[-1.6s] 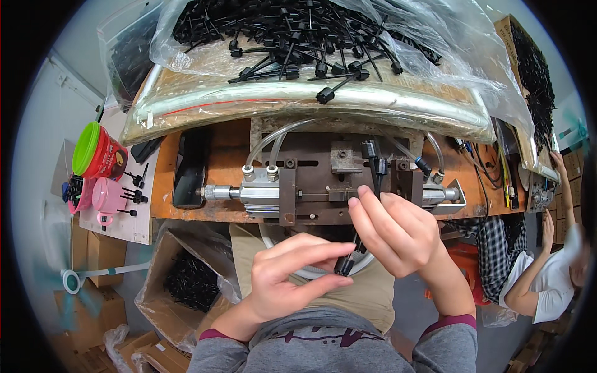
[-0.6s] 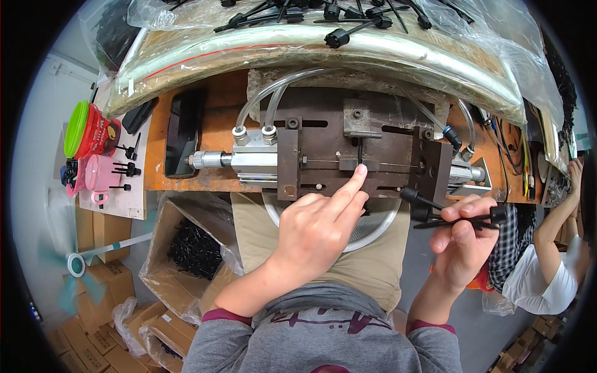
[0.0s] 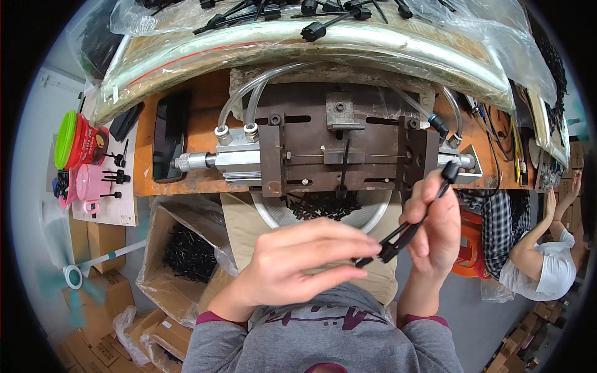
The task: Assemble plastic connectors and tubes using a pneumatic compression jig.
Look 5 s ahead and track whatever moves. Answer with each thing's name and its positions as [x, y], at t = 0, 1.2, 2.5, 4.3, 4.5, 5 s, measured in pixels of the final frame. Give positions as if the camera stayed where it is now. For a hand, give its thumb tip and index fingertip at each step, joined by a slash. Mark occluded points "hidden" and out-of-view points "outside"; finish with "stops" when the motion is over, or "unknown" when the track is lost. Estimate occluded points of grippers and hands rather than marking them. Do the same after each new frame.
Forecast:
bunch of black connectors with tubes: [420, 219] [423, 203] [375, 190] hidden hidden hidden
black connector with tube: [384, 246] [344, 173] hidden hidden hidden hidden
black connector with tube: hidden [384, 227] [346, 162] hidden hidden hidden
left hand: [362, 276]/[370, 245] [368, 256]/[373, 210] [337, 216]/[344, 199] [343, 280]/[339, 270] [323, 290]/[332, 276] outside
right hand: [440, 199]/[430, 190] [431, 196]/[423, 186] [365, 229]/[372, 215] [452, 370]/outside [407, 356]/outside [325, 292]/[346, 298]

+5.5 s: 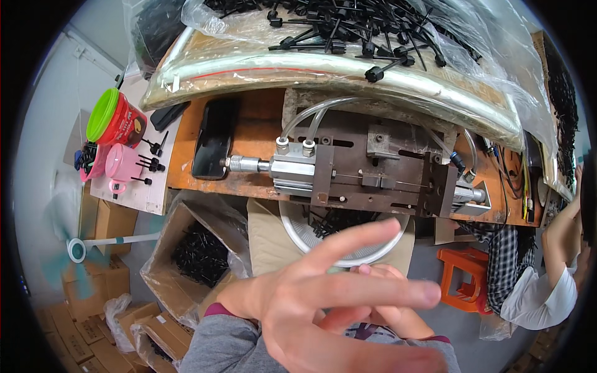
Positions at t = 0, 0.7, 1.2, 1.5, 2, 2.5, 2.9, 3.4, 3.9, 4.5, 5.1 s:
bunch of black connectors with tubes: hidden hidden hidden hidden hidden [385, 61] [379, 43] [436, 27] [418, 176] [456, 222] [449, 233]
black connector with tube: hidden hidden hidden hidden hidden hidden hidden hidden [380, 221] [380, 188] [378, 181]
left hand: [342, 301]/outside [345, 351]/[303, 353] outside outside [319, 366]/[304, 338] [329, 313]/[323, 293] [302, 250]/[321, 241] [310, 262]/[328, 249] [368, 250]/[372, 206] [371, 231]/[379, 213] [369, 225]/[376, 210]
right hand: [351, 288]/[369, 294] [349, 281]/[361, 281] [348, 282]/[365, 285] [346, 284]/[366, 287] [366, 264]/[379, 260] [408, 73]/[394, 56] [393, 45]/[377, 37] [419, 28]/[419, 28] [395, 170]/[385, 170] [458, 212]/[435, 208] [461, 219]/[424, 224]

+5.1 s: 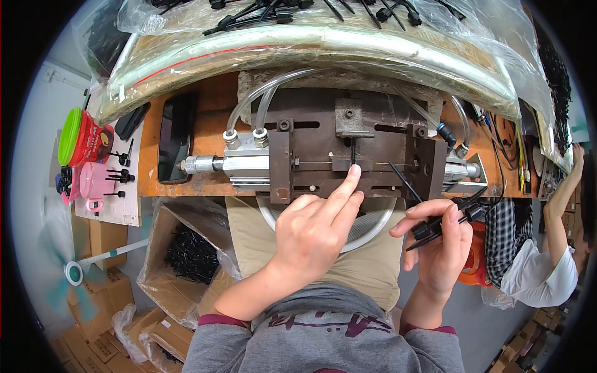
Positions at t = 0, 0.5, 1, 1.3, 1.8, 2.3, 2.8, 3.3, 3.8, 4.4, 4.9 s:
bunch of black connectors with tubes: [440, 222] [414, 224] [407, 223] [439, 230] [443, 226] [437, 214] [408, 220] [442, 237] [432, 262] hidden hidden
black connector with tube: [354, 164] [353, 176] hidden hidden hidden hidden hidden hidden hidden hidden hidden
black connector with tube: hidden hidden [378, 214] [352, 178] [353, 165] [353, 167] hidden hidden hidden hidden hidden
black connector with tube: hidden hidden hidden hidden hidden hidden [376, 207] [354, 166] [353, 168] hidden hidden
black connector with tube: hidden hidden hidden hidden hidden hidden hidden hidden hidden [346, 181] [356, 162]
left hand: [348, 214]/[354, 197] [368, 252]/[387, 238] [368, 252]/[378, 242] [347, 230]/[354, 209] [345, 218]/[349, 200] [350, 221]/[356, 200] [362, 249]/[375, 225] [346, 217]/[353, 198] [360, 238]/[367, 213] [346, 226]/[350, 212] [347, 212]/[350, 201]
right hand: [454, 205]/[410, 212] [407, 211]/[377, 229] [397, 210]/[367, 207] [430, 214]/[411, 188] [443, 213]/[452, 171] [424, 214]/[436, 173] [398, 216]/[381, 187] [443, 227]/[410, 238] [424, 220]/[426, 195] [399, 8]/outside [384, 6]/outside

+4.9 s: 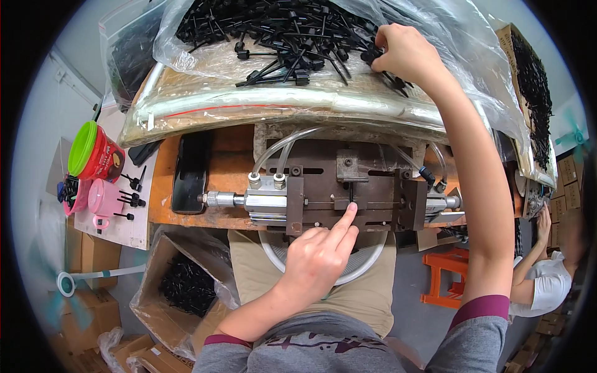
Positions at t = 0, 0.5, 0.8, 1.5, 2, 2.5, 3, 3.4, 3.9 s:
bunch of black connectors with tubes: [381, 63] [384, 68] [368, 67] [368, 69] [357, 67] [357, 68] [366, 68] [388, 37] [381, 217]
black connector with tube: hidden hidden hidden [354, 275] [352, 276] [350, 273] [341, 274] [335, 273] hidden
left hand: [344, 244]/[347, 234] [344, 244]/[347, 234] [344, 245]/[347, 234] [351, 295]/[352, 283] [347, 295]/[350, 284] [345, 293]/[348, 282] [336, 288]/[340, 278] [333, 290]/[335, 278] [332, 258]/[323, 220]
right hand: [378, 64]/[381, 44] [385, 81]/[376, 43] [382, 82]/[365, 43] [384, 84]/[374, 59] [375, 78]/[351, 48] [377, 82]/[354, 51] [389, 87]/[381, 67] [381, 56]/[389, 49] [379, 207]/[374, 181]

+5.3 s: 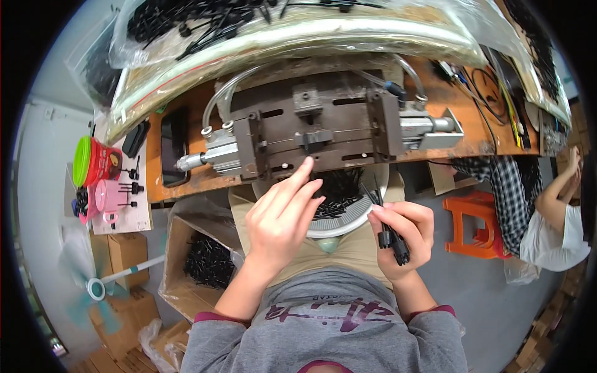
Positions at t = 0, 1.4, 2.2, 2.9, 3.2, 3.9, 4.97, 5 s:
bunch of black connectors with tubes: [389, 231] [409, 217] [380, 216] [400, 206] [385, 207] [372, 197] [357, 190] [357, 190]
black connector with tube: hidden hidden hidden [319, 138] [318, 137] [321, 160] hidden hidden
black connector with tube: hidden hidden hidden hidden hidden [342, 176] [319, 157] [319, 157]
left hand: [318, 202]/[318, 184] [377, 227]/[367, 217] [341, 214]/[328, 208] [327, 182]/[325, 169] [328, 183]/[323, 170] [345, 224]/[347, 200] [349, 222]/[347, 199] [346, 217]/[344, 193]
right hand: [371, 217]/[377, 209] [380, 195]/[398, 174] [349, 191]/[363, 166] [383, 186]/[389, 183] [374, 194]/[374, 185] [359, 193]/[357, 173] [351, 194]/[350, 175] [353, 190]/[351, 172]

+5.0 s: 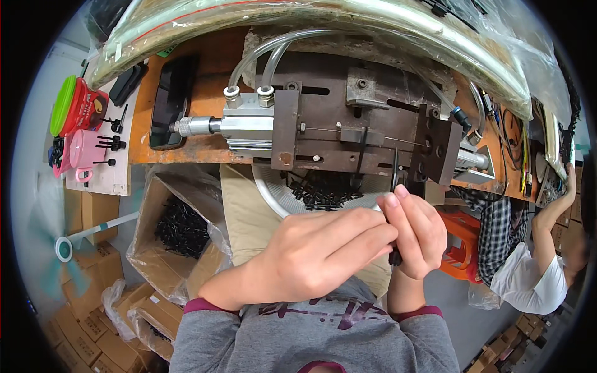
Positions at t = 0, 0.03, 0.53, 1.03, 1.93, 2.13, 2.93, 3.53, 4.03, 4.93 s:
bunch of black connectors with tubes: [395, 210] [394, 210] [433, 224] [411, 194] hidden hidden hidden hidden hidden hidden
bunch of black connectors with tubes: hidden hidden hidden hidden outside outside outside [391, 206] [428, 207] [423, 201]
black connector with tube: hidden hidden hidden hidden hidden hidden hidden [350, 206] [355, 162] [362, 155]
left hand: [381, 244]/[391, 223] [379, 238]/[390, 216] [350, 191]/[355, 172] [349, 191]/[353, 173] [337, 265]/[344, 237] [341, 268]/[346, 240] [341, 270]/[348, 244] [341, 215]/[353, 183] [340, 211]/[349, 185] [376, 235]/[385, 213]
right hand: [384, 210]/[394, 193] [387, 207]/[396, 191] [387, 253]/[443, 193] [393, 204]/[416, 194] [368, 173]/[376, 152] [429, 28]/[449, 7] outside/[448, 4] [370, 219]/[379, 210] [422, 185]/[413, 201] [417, 181]/[402, 197]

